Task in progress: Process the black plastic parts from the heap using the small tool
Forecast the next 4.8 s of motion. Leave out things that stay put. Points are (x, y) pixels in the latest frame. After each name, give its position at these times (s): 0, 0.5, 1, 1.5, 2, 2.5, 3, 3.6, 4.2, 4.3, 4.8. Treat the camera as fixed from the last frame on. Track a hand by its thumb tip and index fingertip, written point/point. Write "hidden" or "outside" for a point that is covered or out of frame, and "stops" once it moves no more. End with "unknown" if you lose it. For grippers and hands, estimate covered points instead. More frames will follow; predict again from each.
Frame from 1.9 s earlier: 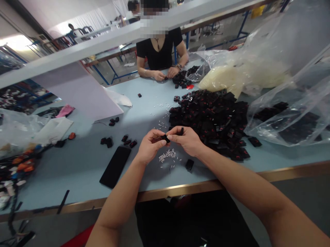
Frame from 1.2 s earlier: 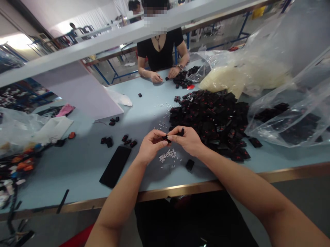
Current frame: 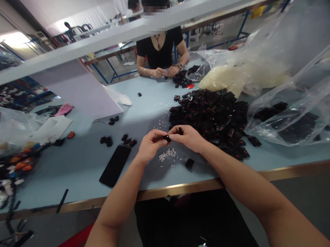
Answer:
small black hand tool: (180, 131) (180, 131) (180, 131) (178, 133) (174, 140) (171, 147) (170, 148) (180, 128) (179, 132) (179, 132) (180, 128)
small black plastic part: (168, 139) (168, 139) (168, 140) (167, 137) (159, 133) (160, 133) (160, 133) (165, 136) (167, 138) (167, 139) (165, 137)
left hand: (168, 142)/(165, 136) (169, 144)/(166, 137) (169, 144)/(166, 137) (167, 140)/(165, 134) (162, 134)/(159, 129) (162, 135)/(160, 129) (163, 135)/(160, 130) (165, 139)/(161, 133) (168, 142)/(163, 135) (169, 143)/(164, 136) (167, 141)/(161, 134)
right hand: (168, 137)/(169, 138) (169, 137)/(169, 138) (169, 137)/(170, 139) (171, 137)/(169, 138) (170, 151)/(169, 150) (170, 151)/(169, 148) (171, 150)/(169, 149) (170, 131)/(172, 133) (169, 135)/(170, 137) (168, 137)/(170, 137) (171, 127)/(174, 132)

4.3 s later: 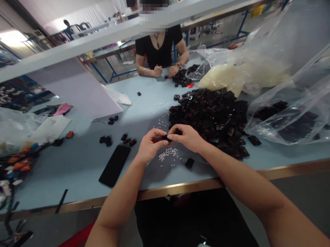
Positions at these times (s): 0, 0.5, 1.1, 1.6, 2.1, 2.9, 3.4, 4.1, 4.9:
small black hand tool: (178, 131) (180, 127) (182, 131) (182, 125) (181, 127) (180, 128) stops
right hand: (168, 136)/(169, 137) (171, 126)/(174, 131) (185, 112)/(172, 124) (173, 126)/(175, 127) (171, 128)/(174, 129) (171, 131)/(173, 133) stops

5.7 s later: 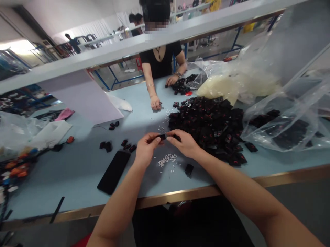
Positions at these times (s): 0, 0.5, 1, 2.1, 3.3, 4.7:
small black hand tool: (175, 137) (183, 120) (181, 130) hidden hidden (180, 133)
small black plastic part: (133, 148) (133, 148) (133, 148) hidden (153, 133) (157, 134)
left hand: (160, 138)/(157, 135) (155, 133)/(154, 133) (132, 135)/(133, 134) (138, 146)/(138, 141) (157, 133)/(153, 129) (158, 135)/(156, 129)
right hand: (168, 138)/(167, 136) (180, 123)/(179, 126) (173, 132)/(173, 127) (169, 158)/(169, 156) (167, 154)/(165, 155) (170, 134)/(171, 135)

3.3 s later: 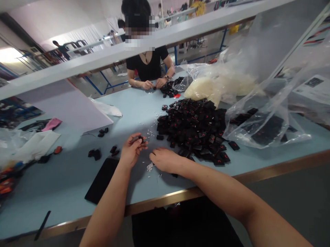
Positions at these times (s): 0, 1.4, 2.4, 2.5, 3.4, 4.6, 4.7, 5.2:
small black plastic part: (140, 139) (143, 141) (146, 142) (146, 144) (149, 147) (151, 144) stops
left hand: (143, 140)/(140, 135) (144, 141)/(143, 136) (150, 145)/(148, 137) (151, 145)/(149, 139) (154, 147)/(154, 146) (153, 147)/(153, 140) (153, 147)/(153, 140) (155, 149)/(154, 142)
right hand: (155, 160)/(154, 160) (155, 140)/(157, 140) (155, 143)/(156, 142) (155, 142)/(157, 140) (152, 144)/(157, 146) (155, 142)/(156, 144) (155, 142)/(156, 144) (154, 145)/(157, 145)

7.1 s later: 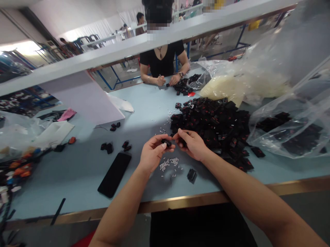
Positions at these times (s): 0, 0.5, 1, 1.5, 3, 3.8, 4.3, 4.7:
small black hand tool: (183, 141) (184, 140) (183, 136) (185, 137) (184, 138) (178, 141) (186, 135) (186, 135)
small black plastic part: (167, 143) (167, 144) (168, 140) (169, 141) (168, 142) (165, 140) (155, 141) (154, 142)
left hand: (167, 144)/(167, 137) (168, 146)/(168, 138) (166, 141)/(164, 135) (168, 143)/(166, 139) (170, 144)/(167, 141) (169, 142)/(167, 138) (161, 136)/(161, 136) (160, 140)/(161, 139)
right hand: (177, 129)/(175, 138) (181, 127)/(176, 136) (188, 123)/(179, 135) (175, 139)/(174, 138) (173, 141)/(173, 141) (169, 144)/(170, 144) (182, 126)/(181, 128) (176, 132)/(175, 133)

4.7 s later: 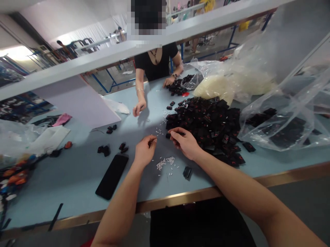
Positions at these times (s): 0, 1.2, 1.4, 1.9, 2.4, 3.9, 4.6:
small black hand tool: (180, 134) (177, 142) (176, 143) (176, 142) (171, 155) (175, 143) (178, 134)
pair of small black plastic parts: (124, 148) hidden hidden (147, 147) (143, 147) (152, 141) (157, 142)
left hand: (156, 140)/(157, 139) (144, 144)/(149, 140) (150, 142)/(151, 141) (150, 134)/(149, 142) (148, 135)/(147, 137) (159, 142)/(158, 135) (163, 145)/(162, 140)
right hand: (171, 132)/(170, 133) (167, 140)/(164, 146) (167, 140)/(164, 147) (167, 140)/(165, 147) (166, 158)/(166, 156) (167, 147)/(167, 147) (169, 136)/(170, 135)

